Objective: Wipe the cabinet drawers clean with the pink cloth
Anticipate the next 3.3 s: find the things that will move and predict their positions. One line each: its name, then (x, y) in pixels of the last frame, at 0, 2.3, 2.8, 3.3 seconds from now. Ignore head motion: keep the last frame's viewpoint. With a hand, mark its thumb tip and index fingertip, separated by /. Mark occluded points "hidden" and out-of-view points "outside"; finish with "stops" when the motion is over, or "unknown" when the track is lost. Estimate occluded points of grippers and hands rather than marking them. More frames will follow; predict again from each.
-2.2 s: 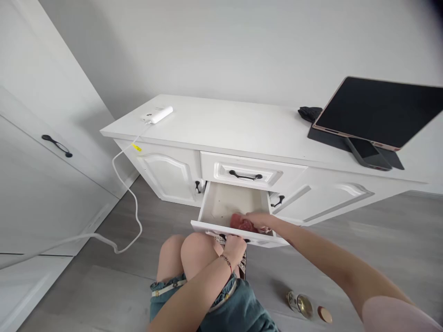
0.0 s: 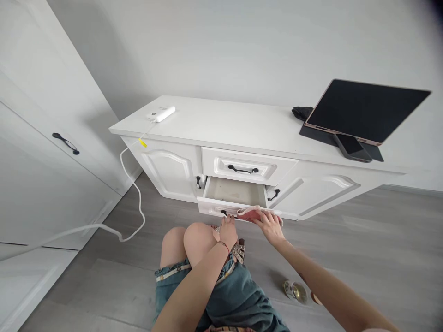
pink cloth: (255, 215) (266, 212) (292, 218) (271, 242)
white drawer with black handle: (233, 212) (234, 207) (235, 201) (235, 195)
left hand: (231, 232)/(233, 216) (235, 218)/(236, 211) unknown
right hand: (259, 223)/(251, 219) (265, 210)/(260, 204) (292, 215)/(293, 209) (269, 241)/(267, 231)

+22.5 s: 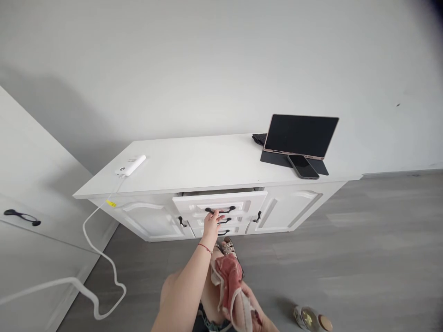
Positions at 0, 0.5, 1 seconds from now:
left hand: (220, 208)/(217, 216) (219, 199)/(217, 206) (194, 286)/(193, 280)

